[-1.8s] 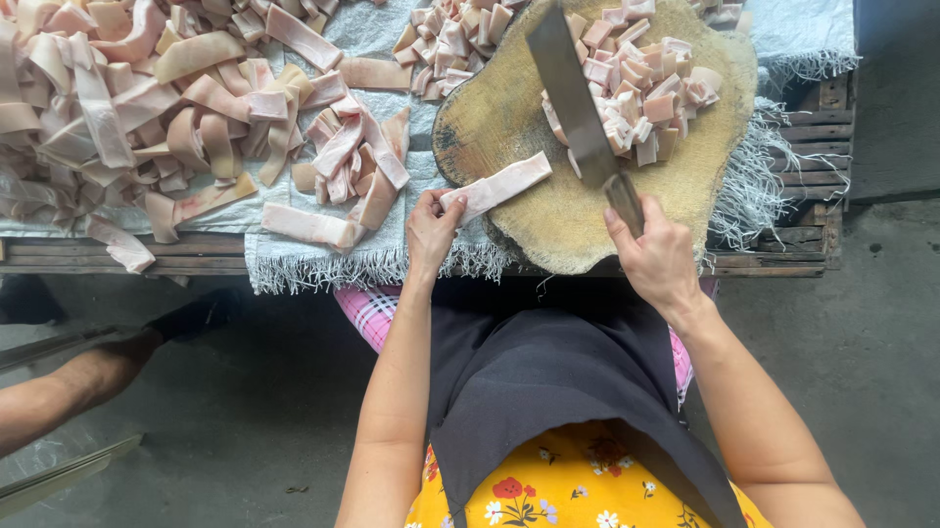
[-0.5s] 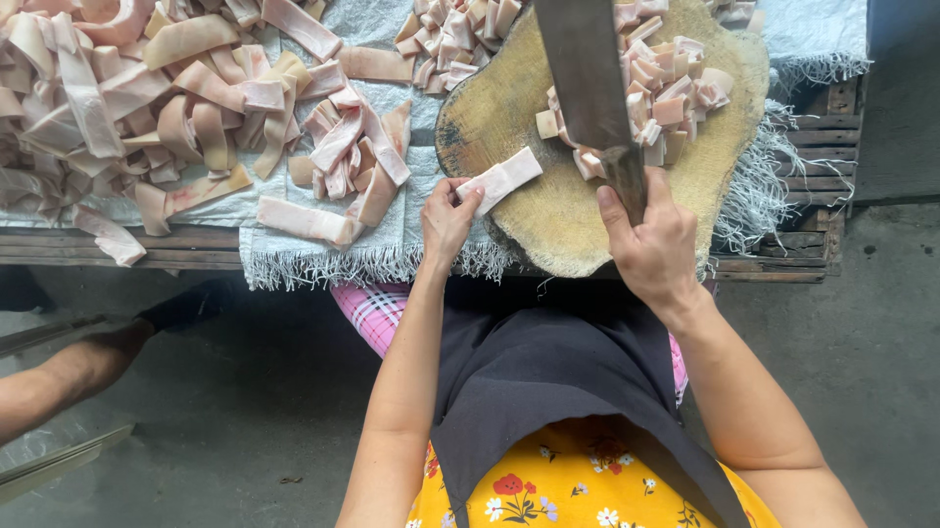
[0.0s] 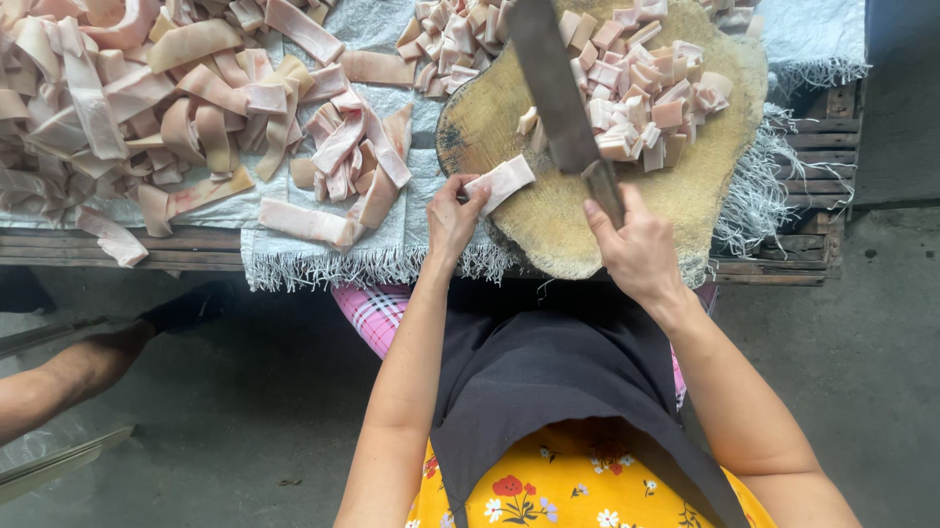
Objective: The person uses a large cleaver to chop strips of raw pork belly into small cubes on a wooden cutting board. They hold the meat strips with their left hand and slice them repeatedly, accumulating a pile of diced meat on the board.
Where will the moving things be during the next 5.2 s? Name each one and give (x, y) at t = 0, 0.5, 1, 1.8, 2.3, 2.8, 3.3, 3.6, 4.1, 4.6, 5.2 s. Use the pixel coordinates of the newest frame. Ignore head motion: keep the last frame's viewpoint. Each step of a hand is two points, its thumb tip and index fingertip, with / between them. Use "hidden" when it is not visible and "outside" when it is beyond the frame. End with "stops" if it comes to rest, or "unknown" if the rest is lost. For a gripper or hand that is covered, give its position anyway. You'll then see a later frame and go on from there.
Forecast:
large cleaver: (557, 91) (529, 129) (514, 149) (510, 143) (663, 101) (556, 140) (581, 149) (587, 144) (591, 140) stops
pork strip: (498, 183) (497, 184) (501, 180) (502, 179) (530, 172) hidden hidden hidden hidden hidden hidden
left hand: (485, 188)/(475, 179) (490, 183)/(480, 175) (495, 177)/(482, 173) (502, 177)/(491, 166) (531, 176)/(510, 141) (430, 150)/(434, 130) (343, 172)/(322, 157) (364, 153)/(330, 136) (371, 96)/(371, 89) (339, 113)/(327, 94) (397, 120)/(394, 121)
right hand: (590, 209)/(602, 205) (572, 219)/(587, 210) (557, 236)/(578, 229) (551, 229)/(571, 219) (654, 197)/(653, 206) (591, 242)/(601, 238) (608, 233)/(631, 231) (611, 228)/(635, 225) stops

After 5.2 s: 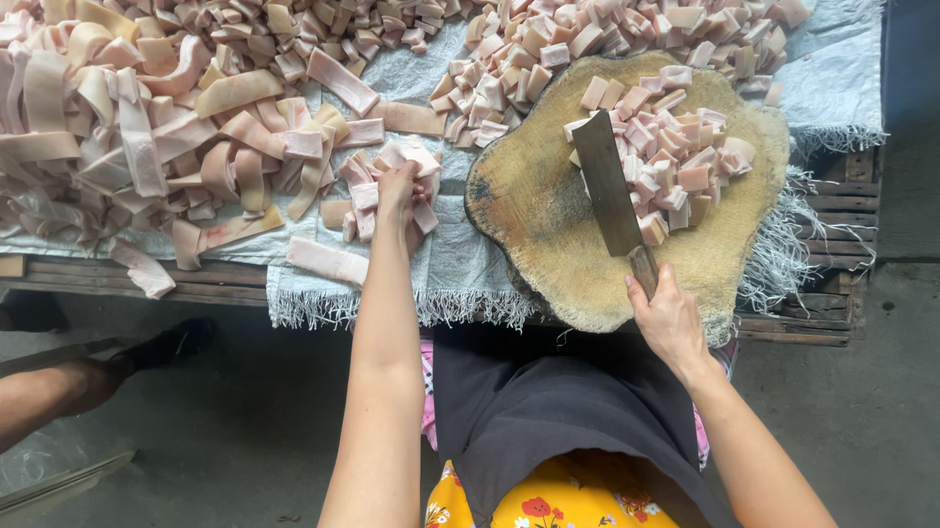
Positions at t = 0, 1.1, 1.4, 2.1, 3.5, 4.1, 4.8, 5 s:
large cleaver: (608, 191) (567, 137) (547, 184) (569, 145) (547, 177) (595, 201) (585, 202) (586, 205)
pork strip: (413, 158) (517, 220) (509, 227) (516, 223) hidden hidden hidden hidden
pork strip: (367, 194) (367, 194) (367, 194) (367, 194) (367, 194) (394, 191) (400, 214) (399, 252)
left hand: (418, 166)/(414, 166) (492, 226)/(483, 222) (491, 228)/(482, 221) (501, 225)/(496, 221) (386, 210)/(375, 198) (379, 194)/(364, 191) (394, 205)/(385, 189) (411, 208)/(415, 192)
right hand: (628, 278)/(653, 275) (591, 263)/(610, 251) (582, 262)/(598, 253) (601, 255)/(620, 229) (583, 295)/(594, 284) (625, 280)/(647, 277) (615, 283)/(634, 272) (614, 285)/(635, 275)

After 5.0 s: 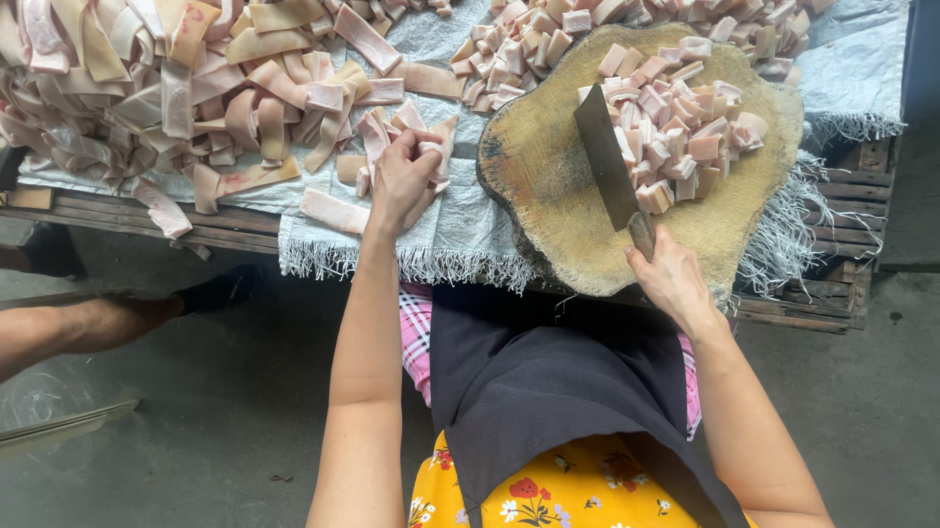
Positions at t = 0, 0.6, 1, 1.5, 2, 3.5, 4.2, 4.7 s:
large cleaver: (607, 164) (623, 92) (570, 134) (557, 149) (552, 156) (572, 166) (610, 153) (603, 156)
pork strip: (427, 148) (533, 181) (526, 183) (529, 180) (549, 180) hidden hidden hidden
pork strip: (411, 119) (411, 119) (411, 119) (411, 119) (411, 119) (411, 119) (411, 119) (471, 85)
long pork strip: (418, 192) (418, 192) (418, 192) (418, 192) (418, 192) (420, 180) (419, 182) (429, 156)
left hand: (432, 156)/(436, 142) (503, 190)/(494, 182) (502, 190)/(494, 182) (513, 185)/(506, 178) (530, 182)/(525, 176) (439, 167)/(415, 165) (450, 161)/(449, 171) (473, 148)/(443, 148)
right hand: (628, 245)/(650, 238) (627, 212)/(639, 208) (601, 218)/(614, 217) (590, 230)/(604, 233) (578, 233)/(600, 229) (605, 246)/(622, 244) (628, 235)/(651, 238) (622, 237)/(646, 234)

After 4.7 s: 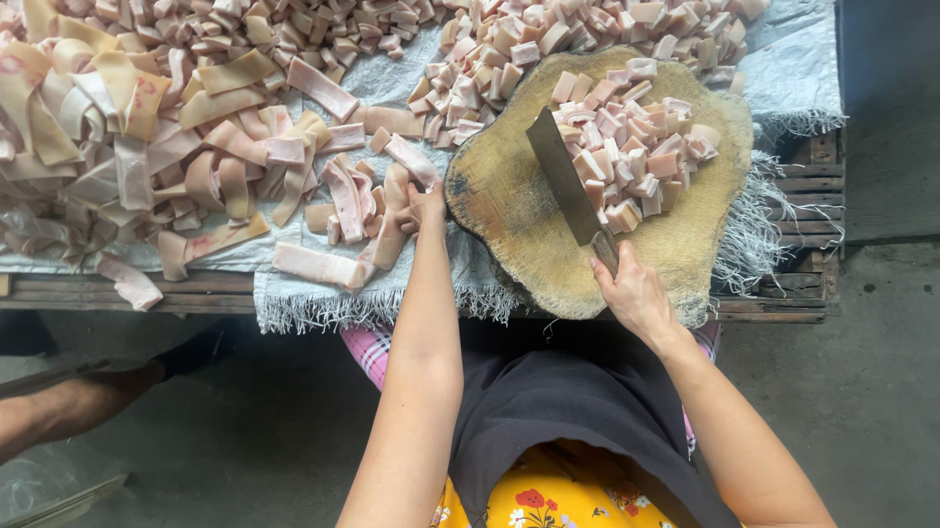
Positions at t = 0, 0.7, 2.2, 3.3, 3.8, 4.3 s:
large cleaver: (566, 183) (568, 179) (524, 129) (498, 145) (558, 124) (518, 155)
pork strip: (413, 160) (380, 216) (481, 239) (480, 233) (491, 227) (491, 230)
left hand: (440, 180)/(412, 182) (380, 193)/(383, 188) (455, 232)/(453, 225) (481, 225)/(478, 220) (491, 219)/(486, 206) (489, 215)/(489, 211)
right hand: (594, 261)/(617, 255) (598, 255)/(620, 250) (554, 235)/(570, 229) (539, 250)/(556, 244) (580, 234)/(597, 221) (560, 251)/(576, 241)

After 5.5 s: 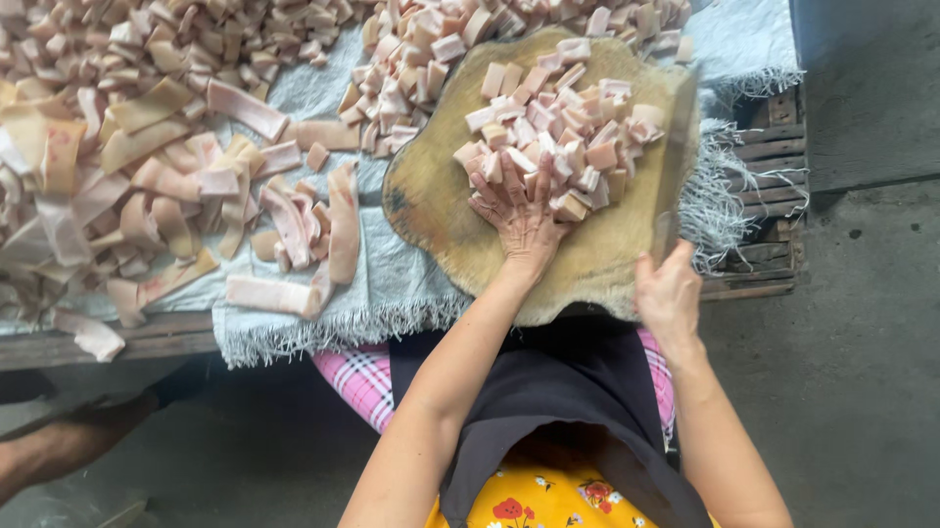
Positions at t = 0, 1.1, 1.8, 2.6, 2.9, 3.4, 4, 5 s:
large cleaver: (674, 169) outside (556, 136) (536, 202) (537, 213) (547, 209) (515, 186) (456, 211)
long pork strip: (344, 223) hidden hidden (349, 234) (351, 239) (316, 272) (447, 237) (443, 247)
pile of diced pork: (558, 129) outside (349, 154) stops
left hand: (574, 219)/(548, 157) outside (422, 10)/outside (359, 274)/(337, 265) (371, 294)/(343, 280) (316, 272)/(323, 279) (413, 261)/(411, 258) (418, 260)/(416, 254)
right hand: (645, 250)/(669, 246) (632, 80)/(645, 62) (580, 250)/(590, 238) (567, 285)/(588, 267) (570, 296)/(591, 278) (574, 297)/(595, 280) (554, 285)/(569, 278) (500, 288)/(521, 273)

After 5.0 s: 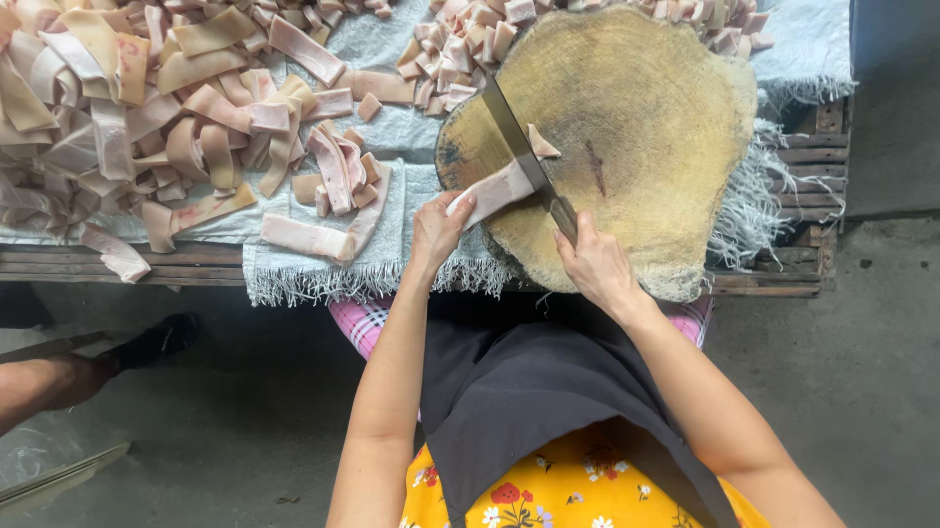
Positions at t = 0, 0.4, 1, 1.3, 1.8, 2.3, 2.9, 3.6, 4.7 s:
large cleaver: (520, 147) (593, 84) (554, 96) (531, 117) (511, 140) (502, 145) (506, 145) (490, 152) (599, 128)
pork strip: (308, 238) (308, 238) (308, 238) (308, 238) (308, 238) (308, 238) (308, 238) (308, 238) (298, 208)
left hand: (471, 195)/(467, 193) (479, 192)/(474, 191) (490, 186)/(478, 193) (471, 195)/(467, 188) (479, 195)/(470, 191) (484, 190)/(476, 186) (488, 187)/(481, 181) (489, 191)/(483, 179) (320, 220)/(296, 212)
right hand: (553, 228)/(575, 217) (590, 209)/(606, 205) (570, 221)/(586, 208) (572, 214)/(586, 212) (552, 223)/(570, 219) (547, 231)/(563, 227) (548, 228)/(565, 225) (537, 232)/(554, 226) (609, 217)/(631, 216)

